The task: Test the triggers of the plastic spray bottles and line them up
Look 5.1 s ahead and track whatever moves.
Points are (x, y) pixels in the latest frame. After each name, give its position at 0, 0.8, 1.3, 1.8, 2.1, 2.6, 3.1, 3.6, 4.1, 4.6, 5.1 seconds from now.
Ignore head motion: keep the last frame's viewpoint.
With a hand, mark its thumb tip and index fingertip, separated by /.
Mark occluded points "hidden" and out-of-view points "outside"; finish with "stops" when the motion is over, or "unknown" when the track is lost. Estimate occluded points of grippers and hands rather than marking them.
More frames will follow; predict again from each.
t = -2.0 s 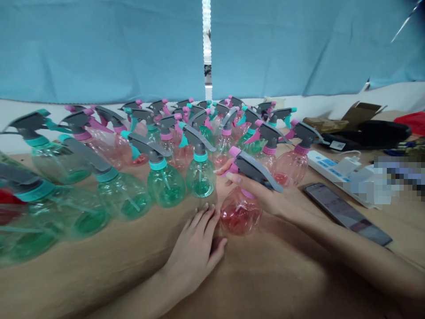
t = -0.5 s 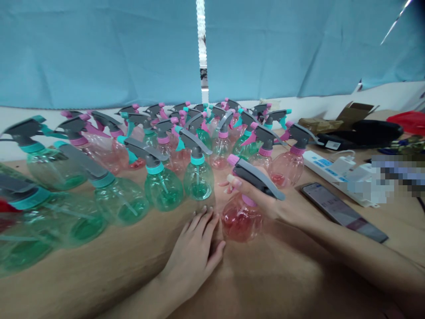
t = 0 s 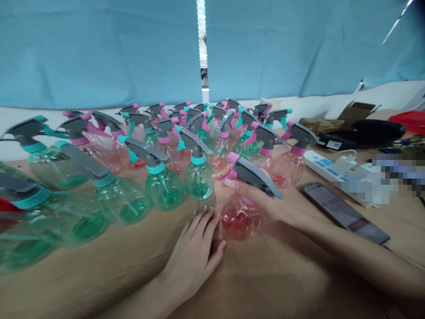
right hand: (229, 185)/(226, 184) (226, 186)/(219, 175) (224, 189)/(217, 172) (225, 190)/(219, 177) (225, 186)/(224, 184) (226, 182)/(241, 193) (226, 185)/(220, 175) (227, 186)/(228, 178) (228, 188)/(232, 183) (225, 188)/(227, 179) (228, 187)/(224, 179)

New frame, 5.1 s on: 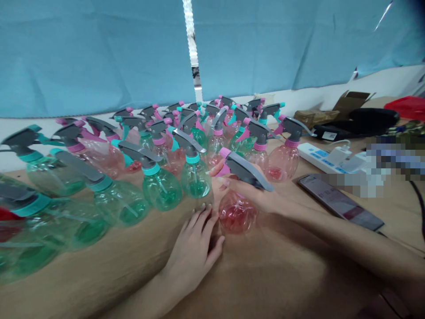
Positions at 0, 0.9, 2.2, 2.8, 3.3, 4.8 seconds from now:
right hand: (221, 185)/(217, 177) (220, 178)/(220, 180) (221, 183)/(221, 179) (218, 178)/(225, 187) (219, 180)/(232, 190) (217, 191)/(225, 187)

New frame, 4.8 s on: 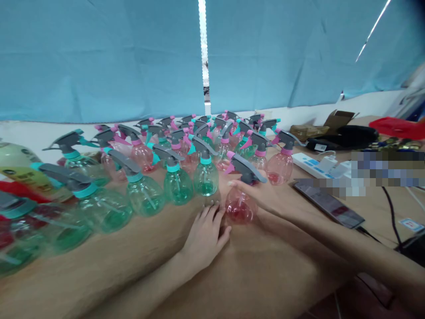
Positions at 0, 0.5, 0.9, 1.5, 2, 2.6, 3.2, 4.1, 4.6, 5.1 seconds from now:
pink spray bottle: (242, 194) (243, 197) (237, 178) (231, 167) (231, 159) stops
pink spray bottle: (259, 158) (259, 158) (259, 158) (259, 158) (259, 158) (258, 160) (267, 175) (237, 219) (236, 219) (235, 208)
left hand: (228, 225)/(226, 211) (228, 227)/(226, 211) (228, 227)/(225, 211) (226, 227)/(225, 211) (227, 226)/(225, 210) (225, 224)/(224, 207) (226, 223)/(224, 205) (241, 244)/(228, 202) (247, 247)/(231, 202) (220, 236)/(215, 207)
right hand: (228, 183)/(233, 182) (240, 208)/(248, 189) (235, 186)/(242, 177) (228, 175)/(234, 155) (254, 173)/(254, 164) (252, 162)/(261, 149) (261, 180)/(269, 170) (223, 218)/(228, 193) (218, 201)/(215, 189) unknown

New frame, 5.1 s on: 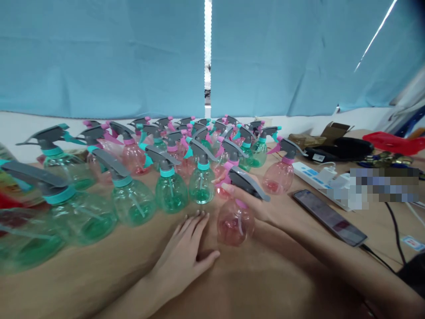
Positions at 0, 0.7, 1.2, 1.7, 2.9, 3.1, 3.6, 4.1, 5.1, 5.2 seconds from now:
pink spray bottle: (236, 223) (236, 206) stops

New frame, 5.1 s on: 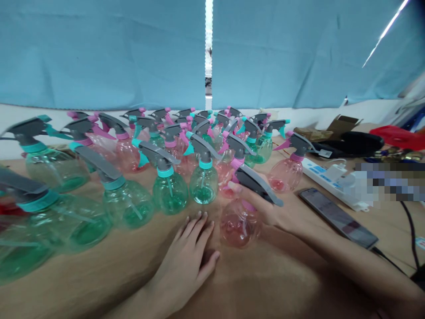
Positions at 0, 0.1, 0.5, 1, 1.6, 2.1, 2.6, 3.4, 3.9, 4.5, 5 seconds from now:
right hand: (232, 189)/(232, 192) (231, 189)/(237, 193) (233, 186)/(236, 195) (230, 195)/(228, 192) (232, 194)/(225, 184) (232, 191)/(224, 185) (233, 192)/(223, 184) (235, 206)/(228, 188) (233, 183)/(243, 194) (233, 197)/(222, 184) (234, 194)/(223, 181)

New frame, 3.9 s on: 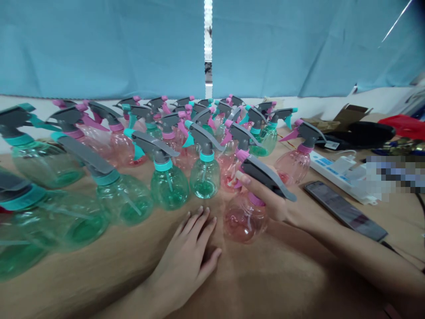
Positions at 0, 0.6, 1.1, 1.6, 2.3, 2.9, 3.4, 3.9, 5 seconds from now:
right hand: (237, 176)/(249, 189) (238, 193)/(225, 178) (239, 188)/(226, 175) (239, 190)/(227, 176) (240, 199)/(233, 182) (245, 179)/(240, 175) (241, 185)/(229, 180) (237, 200)/(230, 182) (239, 179)/(234, 180)

